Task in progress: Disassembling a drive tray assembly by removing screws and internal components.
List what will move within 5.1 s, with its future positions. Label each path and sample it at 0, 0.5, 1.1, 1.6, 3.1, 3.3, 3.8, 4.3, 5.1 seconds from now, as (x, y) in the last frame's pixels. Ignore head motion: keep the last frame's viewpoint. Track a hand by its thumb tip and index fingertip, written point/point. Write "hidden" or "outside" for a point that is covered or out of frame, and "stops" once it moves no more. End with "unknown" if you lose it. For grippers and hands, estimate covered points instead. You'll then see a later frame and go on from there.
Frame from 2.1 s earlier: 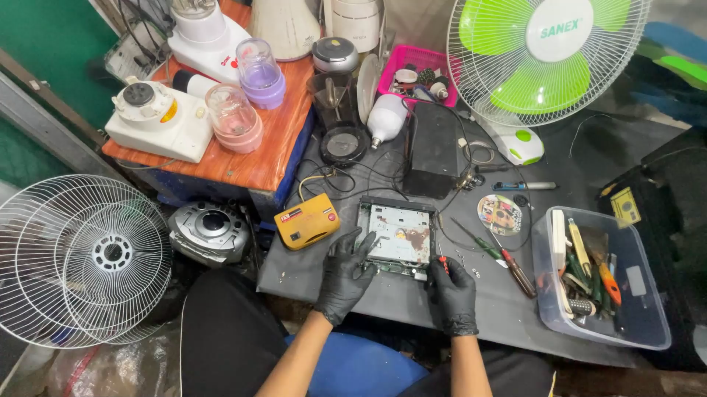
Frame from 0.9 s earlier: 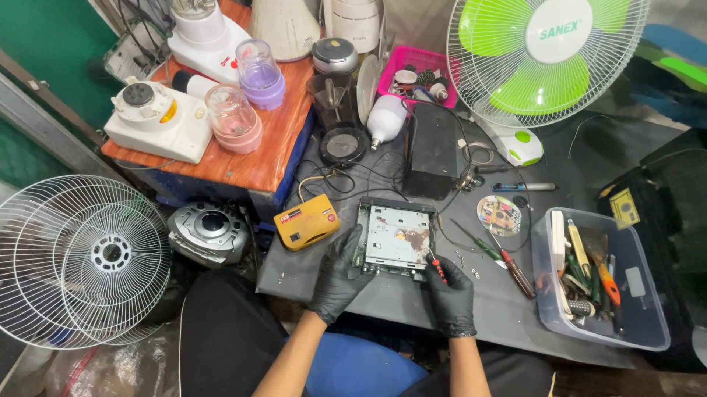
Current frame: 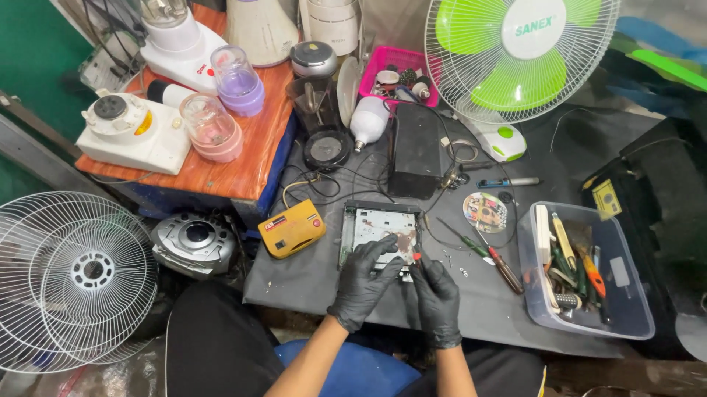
red-handled thin screwdriver: (418, 256) (448, 249) (442, 257) (442, 248) stops
left hand: (400, 261)/(397, 236) (413, 248)/(418, 231) (423, 268)/(422, 235) (422, 266)/(421, 235) (422, 266)/(424, 235) (422, 264)/(422, 235) (429, 267)/(435, 260) (427, 266)/(433, 260) (419, 262)/(421, 262)
right hand: (414, 269)/(413, 266) (443, 265)/(449, 249) (440, 270)/(443, 254) (456, 264)/(458, 252) (452, 263)/(455, 255) (446, 263)/(449, 258) (435, 269)/(442, 259) stops

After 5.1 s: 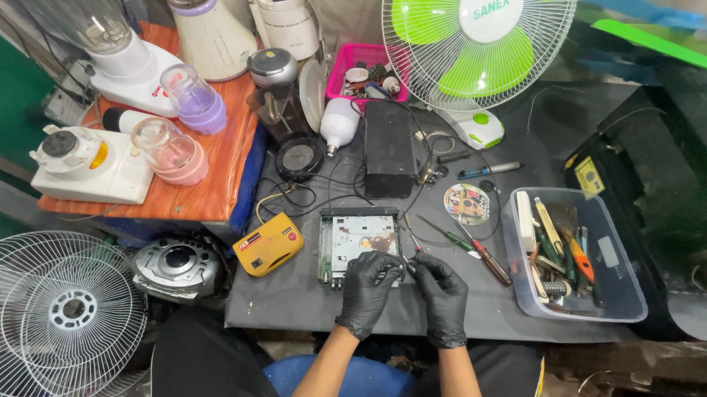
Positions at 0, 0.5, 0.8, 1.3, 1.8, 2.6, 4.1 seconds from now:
orange and black screwdriver: (412, 272) (412, 269) (415, 274) (451, 270) (448, 264) (413, 271) (458, 264)
left hand: (397, 266)/(398, 267) (382, 264)/(387, 263) (375, 266)/(381, 264) (361, 263)/(364, 262) (358, 267)/(359, 266) (361, 268)/(364, 269) (357, 269)/(357, 271)
right hand: (416, 269)/(419, 259) (418, 277)/(424, 267) (421, 283)/(419, 272) (447, 263)/(452, 256) (459, 264)/(458, 260) (415, 270)/(422, 263) (465, 266)/(466, 260)

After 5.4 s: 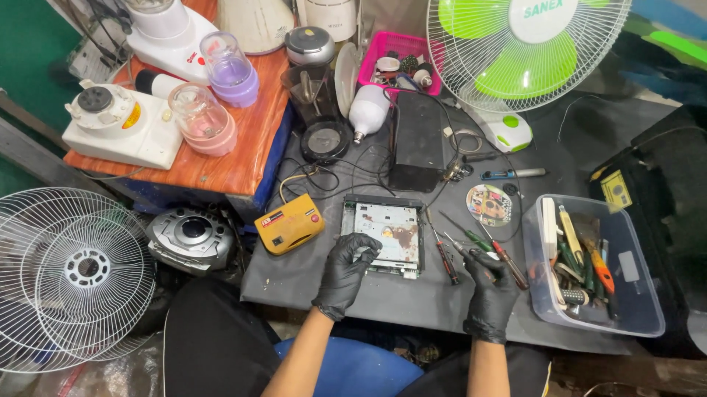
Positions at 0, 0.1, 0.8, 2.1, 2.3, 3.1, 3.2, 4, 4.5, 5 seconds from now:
orange and black screwdriver: (464, 254) (461, 253) (433, 261) stops
left hand: (370, 251)/(379, 248) (371, 252)/(379, 247) (381, 253)/(385, 251) (395, 269)/(399, 250) (394, 270)/(400, 250) (394, 270)/(401, 250) (394, 270)/(401, 250) (403, 268)/(405, 264) (401, 263)/(404, 264) (394, 263)/(396, 262)
right hand: (467, 260)/(476, 259) (467, 263)/(469, 262) (434, 267)/(429, 251) (453, 261)/(453, 256) (472, 254)/(472, 245) (471, 251)/(469, 243) (470, 252)/(470, 240) (418, 268)/(425, 259) (412, 270)/(418, 263) (428, 265)/(428, 255)

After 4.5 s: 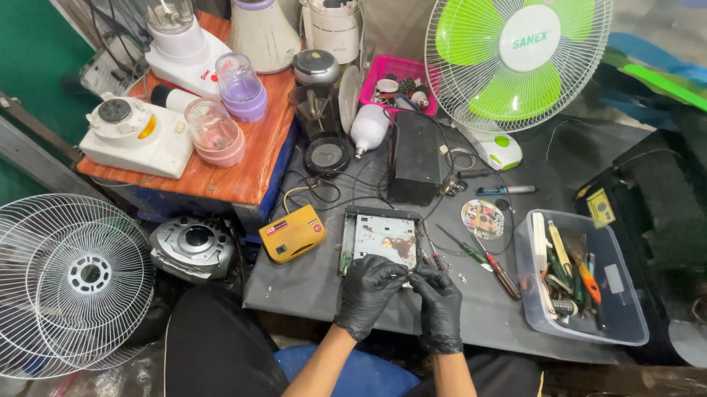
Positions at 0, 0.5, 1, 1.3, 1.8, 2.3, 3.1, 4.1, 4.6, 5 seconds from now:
orange and black screwdriver: (426, 260) (426, 260) (426, 260) (428, 266) (456, 264) (412, 270) (396, 273) (391, 273) (385, 277) (380, 283)
left hand: (402, 270)/(404, 271) (394, 270)/(397, 269) (379, 265)/(382, 262) (371, 260)/(373, 258) (342, 257)/(343, 253) (351, 269)/(351, 268) (351, 269)/(354, 265) (351, 269)/(353, 267) stops
right hand: (411, 278)/(417, 272) (426, 274)/(426, 264) (437, 275)/(438, 260) (433, 278)/(438, 262) (473, 272)/(473, 263) (420, 271)/(429, 259) (401, 275)/(410, 265) (401, 276)/(408, 265) (397, 279)/(403, 270) (392, 284)/(394, 277)

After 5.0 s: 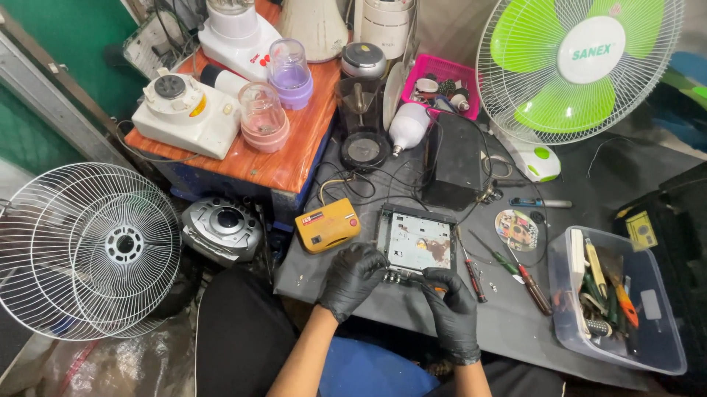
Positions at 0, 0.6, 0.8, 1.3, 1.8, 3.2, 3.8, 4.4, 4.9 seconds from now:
orange and black screwdriver: (430, 286) (430, 287) (430, 290) (428, 286) (433, 283) (430, 273) (421, 257) (417, 260) (403, 263)
left hand: (381, 267)/(382, 266) (383, 268)/(382, 267) (383, 269)/(382, 267) (384, 268)/(383, 265) (385, 267)/(384, 262) (371, 269)/(382, 241) (373, 259)/(374, 239) stops
right hand: (425, 286)/(428, 280) (424, 285)/(424, 281) (422, 285)/(420, 283) (421, 283)/(422, 277) (425, 282)/(430, 273) (421, 271)/(424, 264) (414, 255)/(414, 249) (409, 257)/(407, 252) (398, 263)/(392, 254)

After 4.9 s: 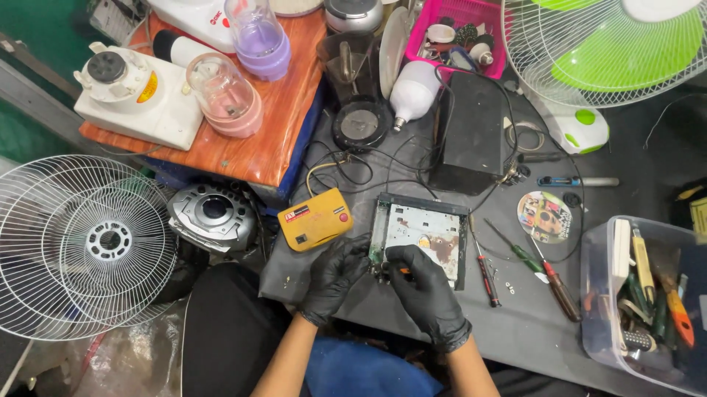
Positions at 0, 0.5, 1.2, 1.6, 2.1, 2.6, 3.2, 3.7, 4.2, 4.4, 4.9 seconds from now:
left hand: (368, 259)/(369, 238) (365, 258)/(368, 237) (371, 259)/(370, 242) (368, 257)/(369, 240) (366, 256)/(366, 242) (368, 255)/(368, 238) (378, 267)/(371, 239) (385, 271)/(371, 242) stops
right hand: (393, 268)/(386, 258) (387, 271)/(377, 259) (370, 268)/(371, 257) (378, 257)/(371, 238) (381, 260)/(369, 240) (376, 248)/(368, 226) (374, 259)/(372, 241) (379, 254)/(370, 229) (380, 261)/(371, 232) (379, 249)/(377, 225) (375, 250)/(368, 229)

